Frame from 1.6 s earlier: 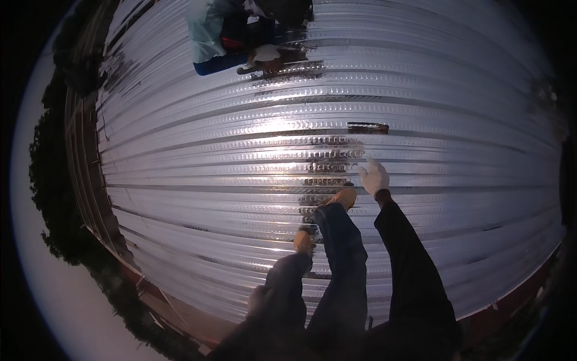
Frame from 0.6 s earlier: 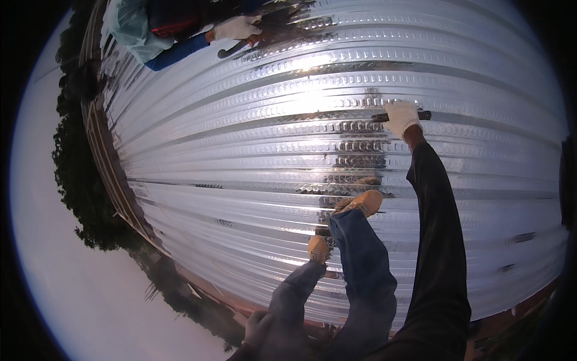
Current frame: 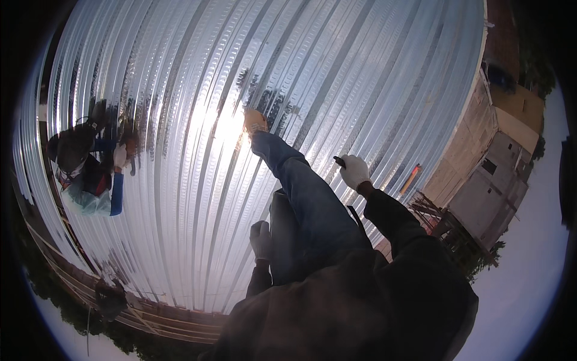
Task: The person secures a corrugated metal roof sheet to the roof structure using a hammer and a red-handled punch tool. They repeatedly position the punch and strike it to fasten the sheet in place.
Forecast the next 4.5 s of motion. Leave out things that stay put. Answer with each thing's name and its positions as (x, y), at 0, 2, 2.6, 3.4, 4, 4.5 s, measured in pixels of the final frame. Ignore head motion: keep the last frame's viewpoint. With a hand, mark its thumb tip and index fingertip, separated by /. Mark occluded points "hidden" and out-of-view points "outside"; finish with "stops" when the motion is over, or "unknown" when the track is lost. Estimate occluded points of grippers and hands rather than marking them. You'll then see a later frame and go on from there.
dark metal pincers: (344, 164) (427, 244) (406, 208) (401, 201) stops
left hand: (264, 225)/(265, 224) (423, 239)/(419, 241) (405, 181)/(402, 175) (398, 202)/(393, 207) (405, 201)/(401, 206) (404, 201)/(401, 206)
right hand: (343, 166)/(342, 163) (416, 249)/(417, 243) (402, 213)/(401, 208) (400, 210)/(399, 208) (405, 206)/(403, 205) (402, 202)/(401, 204)

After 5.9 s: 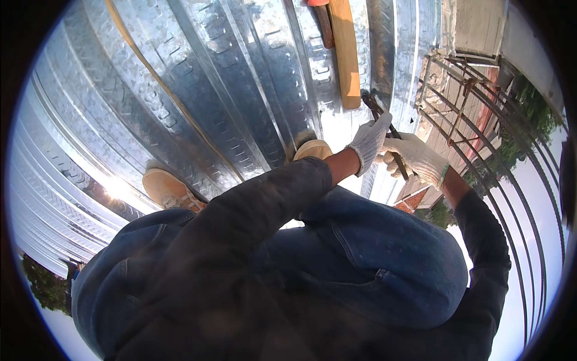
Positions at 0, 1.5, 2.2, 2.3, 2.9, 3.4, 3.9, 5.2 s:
dark metal pincers: (384, 128) (339, 154) stops
wooden-handled hatchet hammer: (345, 47) (351, 26) (340, 92) (339, 92) (404, 158) (403, 152) (412, 150) (492, 172)
red-handled punch chisel: (321, 9) outside (340, 32) (345, 36) (385, 74) (386, 81) (381, 76) (402, 97)
left hand: (387, 115)/(390, 132) outside (347, 19)/(332, 6) (352, 21)/(338, 11) (397, 61)/(384, 48) (399, 78)/(387, 79) (395, 71)/(388, 75) (415, 102)/(417, 82)
right hand: (380, 141)/(383, 153) (334, 64)/(356, 40) (326, 125)/(327, 109) (324, 125)/(325, 109) (367, 153)/(372, 149) (366, 156)/(368, 149) (375, 153)/(380, 145) (453, 185)/(457, 169)

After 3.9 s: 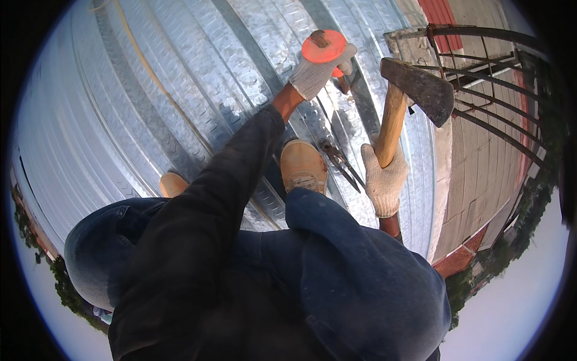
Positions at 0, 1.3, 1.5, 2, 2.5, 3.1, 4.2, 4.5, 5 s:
wooden-handled hatchet hammer: (393, 122) (433, 46) (522, 92) (420, 115) (437, 121) (401, 75) outside outside (323, 18)
red-handled punch chisel: (331, 60) (356, 69) (374, 56) (368, 57) (333, 59) (329, 58) (339, 59) stops
left hand: (349, 54)/(349, 63) (372, 69)/(372, 53) (388, 65)/(386, 46) (385, 69)/(383, 51) (357, 49)/(346, 61) (337, 45)/(335, 54) (347, 46)/(345, 47) (339, 39)/(337, 48) (339, 35)/(336, 44)
right hand: (366, 146)/(375, 140) (425, 113)/(439, 107) (463, 156)/(472, 145) (422, 176)/(439, 160) (422, 168)/(420, 168) (398, 128)/(406, 119) (340, 36)/(365, 22) (339, 30)/(362, 21) (337, 30)/(367, 26)

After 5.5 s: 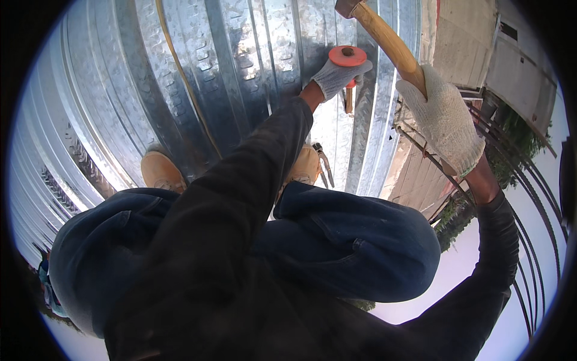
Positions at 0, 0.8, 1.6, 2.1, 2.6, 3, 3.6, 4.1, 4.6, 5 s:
dark metal pincers: (324, 164) (324, 164) (332, 156) (369, 146) (379, 141) (380, 139) (372, 136) (372, 137) (376, 131) (373, 137)
wooden-handled hatchet hammer: (394, 47) (374, 181) (358, 181) stops
red-handled punch chisel: (348, 72) (388, 70) (260, 17) (263, 32) (272, 38) (274, 41) (271, 43) (267, 45) (272, 44) (264, 42)
left hand: (371, 66)/(361, 70) (392, 86)/(392, 79) (293, 26)/(289, 23) (297, 29)/(294, 30) (304, 29)/(303, 34) (300, 28)/(300, 35) (297, 26)/(296, 37) (289, 26)/(290, 39) (295, 25)/(292, 37) (286, 22)/(288, 40)
right hand: (399, 88)/(414, 87) (354, 197)/(356, 198) (324, 169)/(329, 161) (365, 152)/(365, 149) (382, 146)/(385, 148) (368, 134)/(377, 142) (362, 131)/(365, 141) (367, 134)/(366, 143) (366, 135)/(371, 142) (365, 141)/(362, 139)

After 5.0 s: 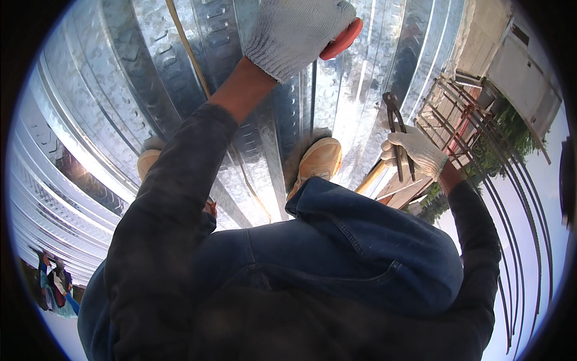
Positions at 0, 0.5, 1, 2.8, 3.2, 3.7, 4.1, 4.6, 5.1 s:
dark metal pincers: (398, 133) (391, 137) (397, 137) (396, 136) (395, 134) (398, 133) (404, 133) (390, 142) (389, 140)
red-handled punch chisel: (316, 21) (314, 18) (305, 22) (274, 33) (285, 27) (289, 25) (291, 23) (285, 20) (281, 17)
left hand: (354, 2)/(348, 24) (340, 10)/(327, 4) (327, 32)/(316, 9) (296, 47)/(303, 21) (309, 33)/(328, 12) (321, 36)/(336, 14) (321, 34)/(332, 10) (322, 34)/(321, 8) (322, 38)/(315, 12)
right hand: (389, 136)/(383, 131) (389, 142)/(378, 137) (399, 136)/(387, 137) (386, 129)/(389, 144) (387, 128)/(389, 142) (388, 129)/(394, 144) (393, 134)/(401, 143) (388, 152)/(381, 153) (393, 153)/(381, 145)

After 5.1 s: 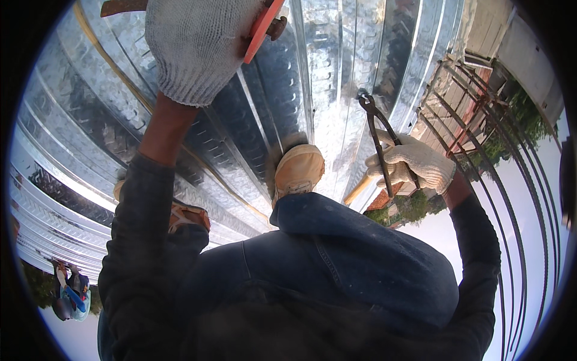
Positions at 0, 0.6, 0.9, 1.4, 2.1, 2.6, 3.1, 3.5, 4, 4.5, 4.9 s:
dark metal pincers: (383, 138) (392, 134) (394, 133) (393, 135) (394, 131) (392, 132) (407, 164) (394, 130) (397, 131) (391, 133) (397, 131)
red-handled punch chisel: (212, 16) (219, 22) (216, 23) (222, 27) (216, 22) (221, 24) (238, 22) stops
left hand: (269, 27)/outside (268, 25)/(255, 2) (270, 25)/(257, 2) (274, 26)/(258, 1) (275, 20)/outside (272, 21)/outside (377, 133)/(375, 79) (397, 131)/(393, 148) (399, 130)/(396, 150) (392, 135)/(387, 150) (394, 131)/(391, 145)
right hand: (386, 155)/(375, 143) (401, 147)/(386, 140) (396, 135)/(386, 139) (385, 145)/(385, 147) (397, 128)/(386, 126) (392, 131)/(385, 134) (395, 132)/(391, 137) (401, 140)/(390, 142) (412, 147)/(401, 149) (412, 153)/(401, 148) (411, 140)/(400, 139)

